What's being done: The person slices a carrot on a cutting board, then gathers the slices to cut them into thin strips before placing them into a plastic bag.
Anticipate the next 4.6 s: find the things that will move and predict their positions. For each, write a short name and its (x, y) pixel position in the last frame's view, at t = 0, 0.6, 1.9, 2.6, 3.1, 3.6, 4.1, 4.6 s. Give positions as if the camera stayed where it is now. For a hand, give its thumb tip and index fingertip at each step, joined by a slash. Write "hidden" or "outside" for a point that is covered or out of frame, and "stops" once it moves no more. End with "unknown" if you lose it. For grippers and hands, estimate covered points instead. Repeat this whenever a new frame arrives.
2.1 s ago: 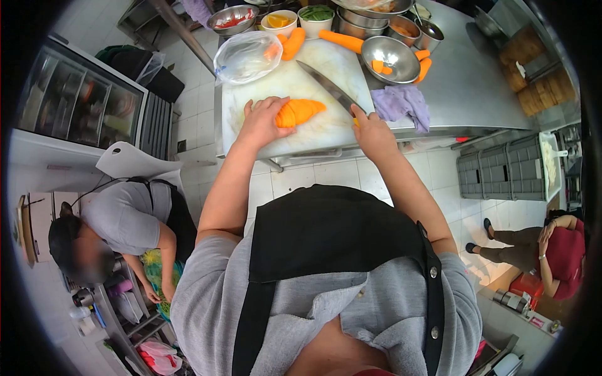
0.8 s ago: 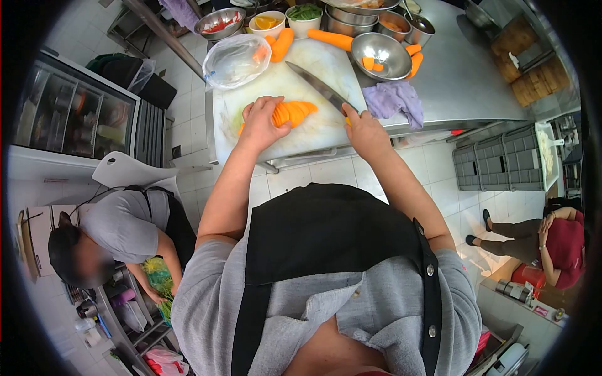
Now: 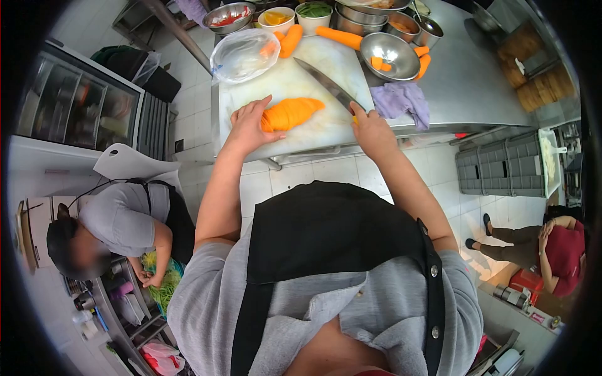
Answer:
left hand: (280, 138)/(269, 98) (289, 131)/(284, 101) (271, 143)/(249, 110) (274, 138)/(256, 111) (271, 138)/(258, 111) (272, 138)/(256, 107) (267, 140)/(254, 113) (265, 138)/(251, 112)

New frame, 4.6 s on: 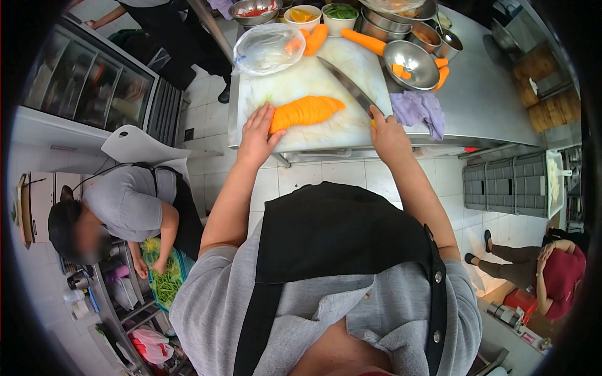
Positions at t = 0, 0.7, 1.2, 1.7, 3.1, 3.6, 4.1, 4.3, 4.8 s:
left hand: (283, 133)/(272, 106) (296, 130)/(290, 104) (296, 129)/(294, 108) (299, 129)/(298, 108) (332, 123)/(332, 99) (336, 114)/(329, 98) (336, 115)/(332, 101) (336, 115)/(333, 99) (334, 115)/(337, 99)

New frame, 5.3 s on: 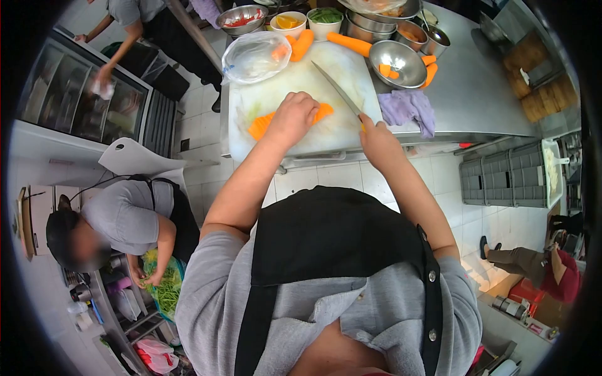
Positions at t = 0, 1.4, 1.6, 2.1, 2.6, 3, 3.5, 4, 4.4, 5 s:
chef's knife with yellow handle: (349, 102) (324, 102) (323, 102) (320, 101) (316, 98) (316, 98) (315, 97) (313, 98) stops
right hand: (362, 134)/(363, 115) (345, 136)/(336, 106) (344, 137)/(335, 107) (341, 135)/(332, 105) (337, 136)/(330, 107) (333, 135)/(328, 106) (331, 132)/(326, 103) (330, 128)/(324, 98) (329, 129)/(321, 99) (323, 130)/(320, 101)

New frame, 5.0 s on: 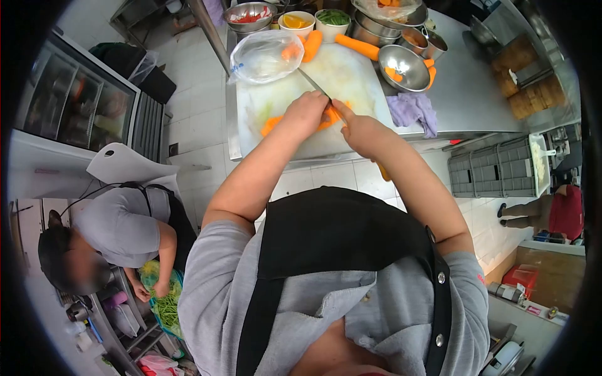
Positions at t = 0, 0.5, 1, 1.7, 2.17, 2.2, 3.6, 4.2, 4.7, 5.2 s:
row of carrot slices: (287, 122) (289, 122) (301, 122) (301, 122) (295, 122) (294, 122) (292, 121) (294, 123) (302, 120) (329, 123)
left hand: (325, 118)/(323, 110) (324, 117)/(322, 108) (323, 109)/(320, 102) (294, 66)/(290, 62) (319, 120)/(320, 111) (319, 120)/(320, 111) (320, 121)/(319, 111) (321, 121)/(320, 110) (333, 118)/(338, 101) (350, 117)/(359, 111)
right hand: (345, 132)/(339, 103) (340, 132)/(334, 103) (344, 133)/(338, 104) (354, 132)/(346, 104) (348, 125)/(350, 121) (348, 125)/(349, 122) (342, 127)/(343, 124) (344, 122)/(347, 117) (355, 121)/(366, 111) (359, 130)/(373, 90)

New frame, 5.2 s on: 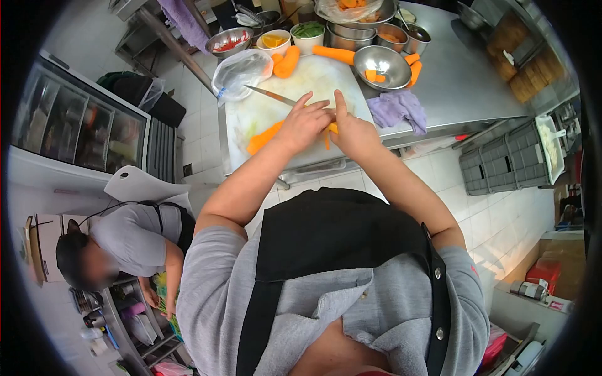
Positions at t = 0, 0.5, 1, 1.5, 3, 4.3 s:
chef's knife with yellow handle: (299, 106) (346, 122) (381, 132) (357, 129) (361, 127) (321, 117)
bunch of thin carrot strips: (317, 119) (317, 119) (317, 119) (316, 115) (328, 110) (298, 100)
left hand: (324, 125)/(332, 118) (317, 112)/(324, 109) (307, 100)/(310, 93) (323, 108)/(301, 96) (327, 106)/(309, 93) (285, 89)/(288, 84)
right hand: (334, 137)/(342, 95) (371, 145)/(377, 108) (403, 165)/(406, 152) (369, 145)/(366, 129) (373, 143)/(369, 127) (343, 153)/(335, 123)

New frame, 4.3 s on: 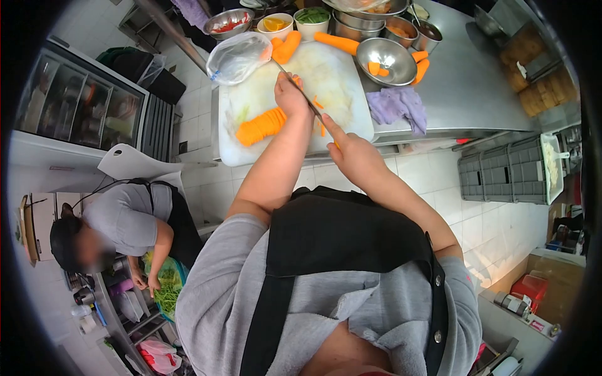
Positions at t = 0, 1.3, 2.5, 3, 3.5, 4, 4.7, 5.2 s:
chef's knife with yellow handle: (313, 109) (337, 107) (345, 110) stops
bunch of thin carrot strips: (293, 88) hidden (239, 61) stops
small bunch of thin carrot strips: (317, 104) (317, 104) (322, 115) (327, 112) (321, 98) (239, 55) hidden hidden
left hand: (281, 76)/(284, 71) (243, 56)/(240, 56) (318, 126)/(319, 105) (322, 123)/(324, 110) (316, 106)/(319, 100) (238, 53)/(239, 48) (311, 117)/(313, 110) (298, 117)/(304, 111)
right hand: (332, 148)/(327, 116) (342, 125)/(345, 106) (351, 123)/(352, 109) (353, 120)/(355, 109) (352, 120)/(356, 109) (352, 119)/(354, 111) stops

